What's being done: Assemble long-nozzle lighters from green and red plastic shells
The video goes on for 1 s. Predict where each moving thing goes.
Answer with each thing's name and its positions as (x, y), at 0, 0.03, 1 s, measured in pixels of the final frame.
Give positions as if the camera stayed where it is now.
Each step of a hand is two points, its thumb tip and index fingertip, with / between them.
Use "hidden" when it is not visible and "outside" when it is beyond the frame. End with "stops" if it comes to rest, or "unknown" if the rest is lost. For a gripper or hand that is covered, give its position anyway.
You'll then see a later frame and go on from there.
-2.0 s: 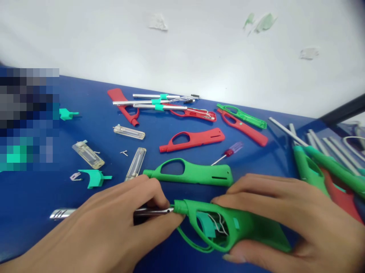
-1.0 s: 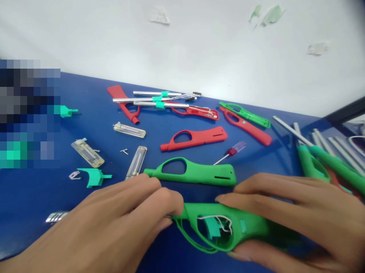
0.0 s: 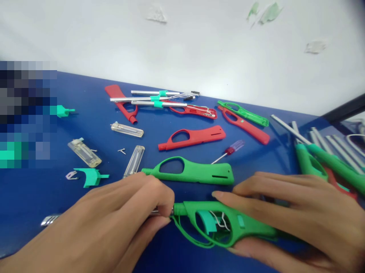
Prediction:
left hand: (158, 208)/(155, 222) (157, 208)/(156, 223) (158, 205)/(163, 220)

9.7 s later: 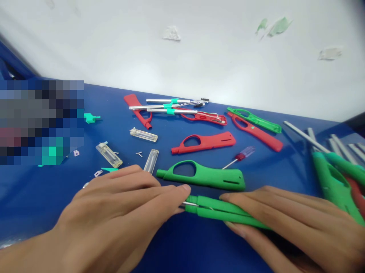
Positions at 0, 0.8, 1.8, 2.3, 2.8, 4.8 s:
green lighter with long metal nozzle: (228, 212) (227, 215) (222, 224) (221, 209) (228, 218) (225, 224)
left hand: (160, 208)/(186, 200) (176, 208)/(198, 197) (167, 219)/(189, 217) (174, 194)/(172, 216) (162, 207)/(193, 206) unknown

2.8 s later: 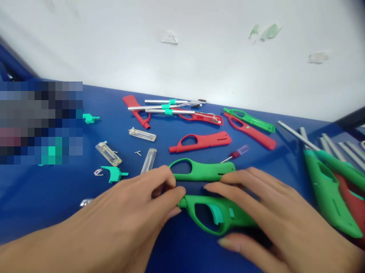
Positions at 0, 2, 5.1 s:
green lighter with long metal nozzle: (222, 212) (220, 218) (220, 220)
right hand: (221, 238)/(208, 192) (213, 240)/(201, 201) (217, 238)/(203, 202)

